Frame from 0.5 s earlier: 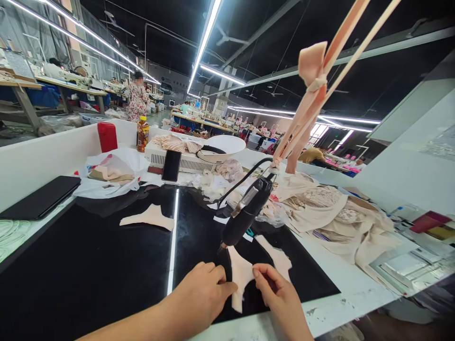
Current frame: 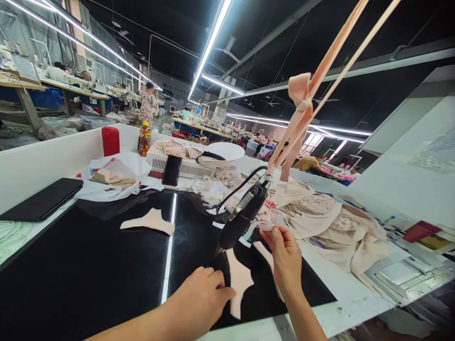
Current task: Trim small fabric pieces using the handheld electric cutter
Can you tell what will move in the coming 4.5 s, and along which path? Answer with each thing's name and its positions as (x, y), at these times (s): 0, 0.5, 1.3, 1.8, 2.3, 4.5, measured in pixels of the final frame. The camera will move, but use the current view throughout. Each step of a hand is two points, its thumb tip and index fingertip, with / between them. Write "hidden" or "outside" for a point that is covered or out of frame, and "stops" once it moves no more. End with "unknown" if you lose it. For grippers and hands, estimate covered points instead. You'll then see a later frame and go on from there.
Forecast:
sheer translucent fabric piece: (269, 224) (260, 295) (181, 307) (159, 302) (156, 296) (151, 292)
left hand: (222, 299)/(234, 298) (230, 281)/(235, 289) (184, 288)/(182, 290) (164, 276)/(162, 279) (158, 273)/(156, 277) (161, 264)/(160, 268)
right hand: (274, 226)/(271, 228) (283, 278)/(272, 289) (207, 299)/(204, 303) (194, 302)/(191, 313) unknown

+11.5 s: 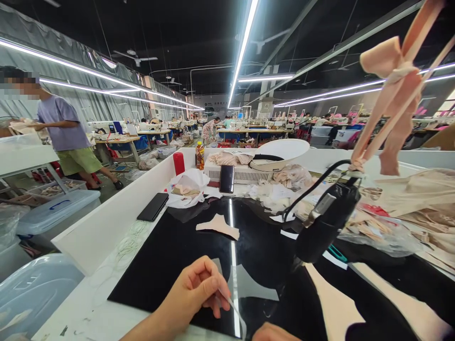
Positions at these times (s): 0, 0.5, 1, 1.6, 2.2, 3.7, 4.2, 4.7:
sheer translucent fabric piece: (237, 314) (242, 315) (245, 299) (246, 283) (243, 285) (247, 286) stops
left hand: (221, 275)/(216, 288) (235, 319)/(231, 330) (251, 298)/(243, 297) (239, 283)/(240, 278) (231, 287)/(230, 294) (246, 291)/(249, 284) stops

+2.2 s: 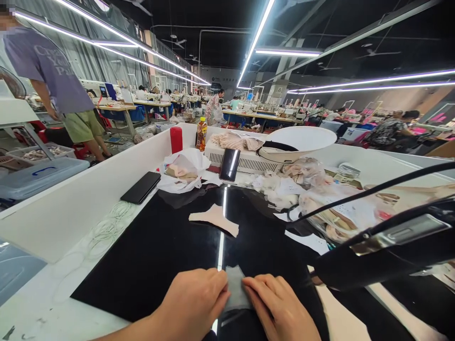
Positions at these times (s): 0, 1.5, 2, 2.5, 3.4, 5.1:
left hand: (222, 290)/(220, 299) (240, 300)/(243, 290) (237, 300)/(241, 292) (237, 301)/(242, 290) (243, 305)/(244, 291) (252, 326)/(240, 292)

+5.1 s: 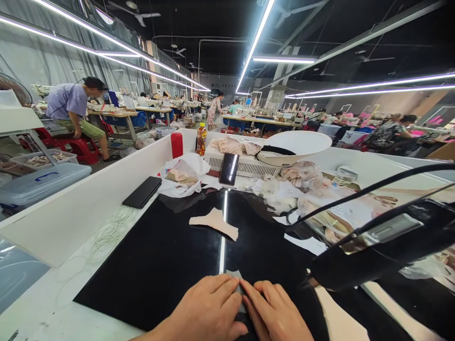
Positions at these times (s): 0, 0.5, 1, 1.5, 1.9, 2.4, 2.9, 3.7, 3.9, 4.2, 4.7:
black handheld electric cutter: (384, 246) (376, 243) (369, 240) (312, 248) (311, 248) (305, 247) (301, 247) (291, 244) (306, 244) (377, 281) (406, 311)
sheer translucent fabric piece: (238, 285) (254, 310) stops

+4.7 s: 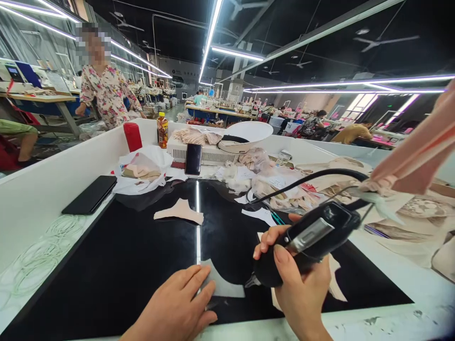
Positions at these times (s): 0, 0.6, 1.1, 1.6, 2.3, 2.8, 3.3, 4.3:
black handheld electric cutter: (307, 242) (306, 241) (304, 241) (304, 241) (309, 249) (308, 253) (305, 253) (229, 245)
left hand: (217, 315)/(214, 284) (248, 332)/(240, 292) (249, 330)/(239, 291) (251, 332)/(241, 292) (247, 333)/(239, 294) (247, 332)/(238, 293) (232, 326)/(229, 295) (165, 310)/(174, 298)
right hand: (273, 241)/(291, 220) (271, 238)/(288, 227) (269, 239)/(283, 234) (270, 242)/(284, 235) (273, 246)/(288, 229) (271, 252)/(288, 234) (269, 250)/(287, 229) (193, 255)/(211, 228)

